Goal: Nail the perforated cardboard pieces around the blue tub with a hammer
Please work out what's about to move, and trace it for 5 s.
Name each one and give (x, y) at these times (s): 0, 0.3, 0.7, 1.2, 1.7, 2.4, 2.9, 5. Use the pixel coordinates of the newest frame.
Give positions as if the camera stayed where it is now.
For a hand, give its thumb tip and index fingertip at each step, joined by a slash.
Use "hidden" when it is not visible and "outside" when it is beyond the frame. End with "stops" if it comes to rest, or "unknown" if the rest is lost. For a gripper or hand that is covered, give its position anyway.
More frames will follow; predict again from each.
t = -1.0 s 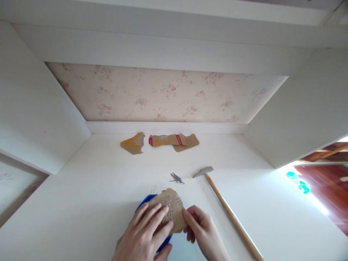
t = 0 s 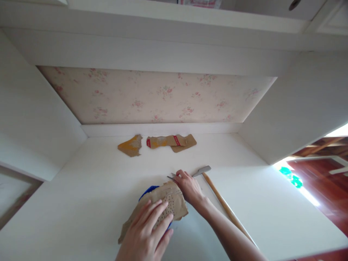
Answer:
perforated brown cardboard piece: (157, 209) (155, 209) (152, 207) (150, 212) (150, 212) (149, 212) (149, 212) (152, 212)
small metal nail: hidden (176, 176) (187, 182) hidden hidden hidden hidden hidden
left hand: (170, 225)/(173, 216) (163, 222)/(170, 214) (171, 216)/(177, 213) (171, 204)/(175, 189) (170, 204)/(176, 188) (170, 197)/(176, 186) (172, 192)/(177, 189) (172, 191)/(177, 196)
right hand: (175, 181)/(174, 184) (179, 175)/(176, 176) (189, 193)/(187, 189) (179, 192)/(173, 194) (177, 193)/(169, 192) (175, 192)/(166, 193) (176, 194)/(168, 200) unknown

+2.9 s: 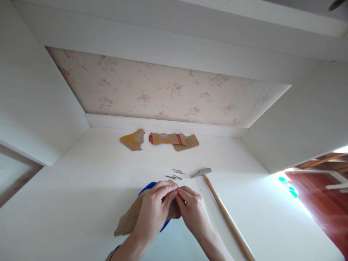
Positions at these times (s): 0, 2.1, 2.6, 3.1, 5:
wooden-handled hammer: (222, 207) hidden hidden hidden (196, 219)
left hand: (174, 190)/(179, 188) (173, 189)/(178, 195) (173, 190)/(178, 195) (173, 191)/(178, 198) (172, 192)/(175, 204)

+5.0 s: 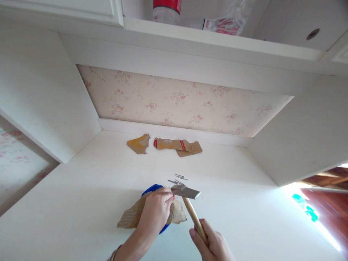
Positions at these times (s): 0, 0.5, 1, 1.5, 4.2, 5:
wooden-handled hammer: (195, 220) (197, 221) (196, 220) (198, 221) (206, 221) (200, 213)
left hand: (174, 194)/(176, 206) (173, 194)/(177, 205) (174, 195)/(177, 206) (174, 197)/(177, 206) (174, 202)/(171, 184) (160, 191)/(160, 183)
right hand: (191, 226)/(200, 242) (191, 227)/(201, 243) (190, 228)/(199, 242) (191, 229)/(201, 245) (200, 227)/(207, 241) (187, 205)/(189, 209)

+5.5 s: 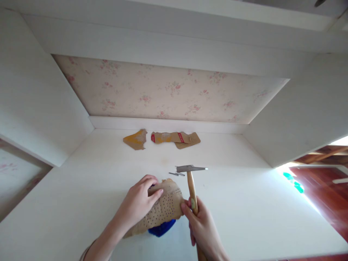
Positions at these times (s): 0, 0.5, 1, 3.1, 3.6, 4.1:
perforated brown cardboard piece: (158, 208) (157, 208) (154, 216) (150, 211) stops
small metal nail: hidden hidden hidden hidden (180, 168) (177, 159)
left hand: (160, 189)/(159, 186) (160, 191)/(158, 187) (155, 191)/(153, 191) (181, 167)/(183, 163) (179, 167)/(180, 168) (174, 162)/(179, 160)

